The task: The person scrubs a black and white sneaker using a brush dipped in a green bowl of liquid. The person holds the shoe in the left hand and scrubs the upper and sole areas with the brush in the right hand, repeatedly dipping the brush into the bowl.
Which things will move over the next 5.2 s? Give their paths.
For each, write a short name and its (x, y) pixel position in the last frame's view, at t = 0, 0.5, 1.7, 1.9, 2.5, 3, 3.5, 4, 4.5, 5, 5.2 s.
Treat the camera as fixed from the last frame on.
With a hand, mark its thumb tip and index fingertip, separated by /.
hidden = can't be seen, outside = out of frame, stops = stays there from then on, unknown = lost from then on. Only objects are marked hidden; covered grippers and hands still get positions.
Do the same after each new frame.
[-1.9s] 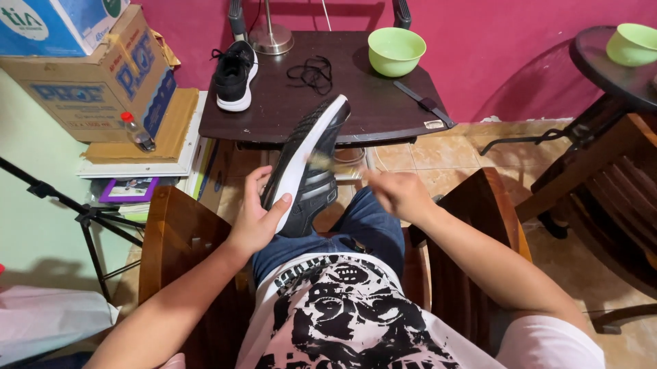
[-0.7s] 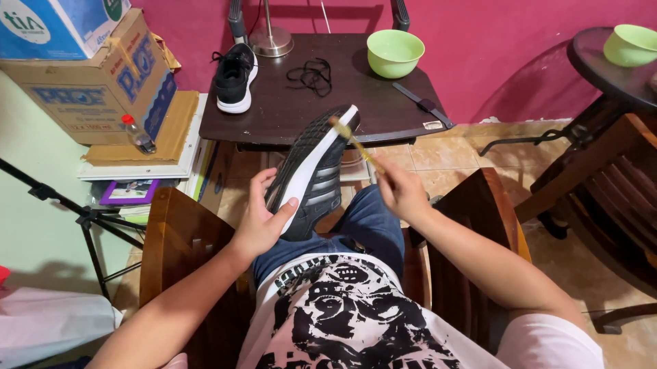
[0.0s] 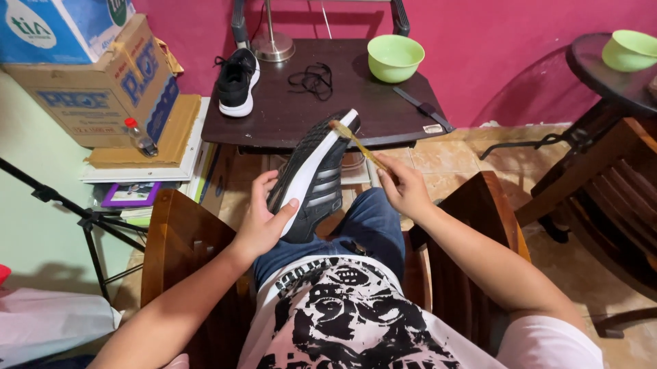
black sneaker with gray stripes and white sole: (312, 178) (313, 181) (306, 174) (306, 169) (306, 168) (304, 166) (308, 168) (308, 167) (310, 169) (310, 168) (314, 172)
yellow toothbrush: (362, 149) (336, 177) (338, 176) (333, 178) (335, 175) (332, 183) (331, 194) (343, 172) (344, 175) (348, 168) (352, 161)
left hand: (297, 202)/(276, 174) (301, 203)/(276, 174) (287, 196)/(268, 171) (286, 194)/(268, 171) (285, 195)/(269, 171) (284, 195)/(270, 170) (286, 198)/(273, 170) stops
right hand: (380, 173)/(372, 157) (366, 195)/(354, 185) (372, 191)/(360, 178) (372, 191)/(362, 184) (368, 195)/(356, 184) (371, 195)/(359, 184) (374, 196)/(360, 188) (376, 186)/(367, 173) (373, 192)/(362, 183) (375, 184)/(366, 171) (376, 183)/(367, 169)

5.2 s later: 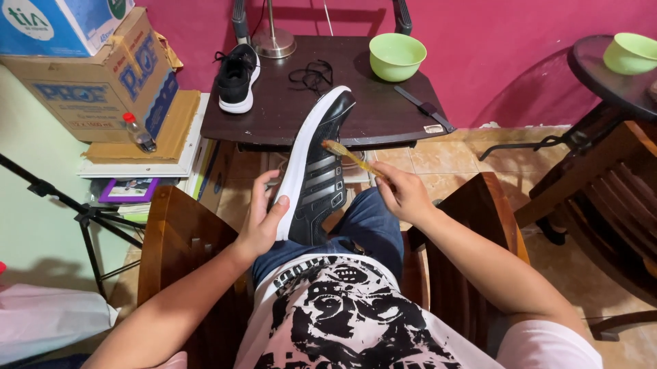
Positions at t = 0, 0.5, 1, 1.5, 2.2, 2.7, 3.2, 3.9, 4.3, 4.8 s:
black sneaker with gray stripes and white sole: (315, 168) (319, 171) (316, 172) (314, 171) (310, 170) (312, 171) (310, 167) (300, 164) (296, 161) (309, 169)
yellow toothbrush: (354, 158) (362, 155) (353, 172) (355, 161) (353, 158) (359, 156) (345, 164) (341, 161) (331, 175) (348, 138)
left hand: (287, 197)/(279, 172) (285, 201)/(284, 175) (284, 201)/(283, 173) (284, 200)/(282, 174) (282, 196)/(282, 170) (283, 195)/(282, 170) (291, 194)/(279, 168) (289, 190)/(265, 165) (288, 191)/(262, 163) (290, 188)/(267, 161)
right hand: (378, 180)/(369, 166) (378, 179)/(372, 166) (376, 182)/(366, 172) (378, 180)/(370, 164) (381, 173)/(373, 161) (384, 171)/(376, 157) (381, 175)/(372, 162) (372, 187)/(357, 174) (371, 189)/(357, 173) (377, 171)/(367, 150)

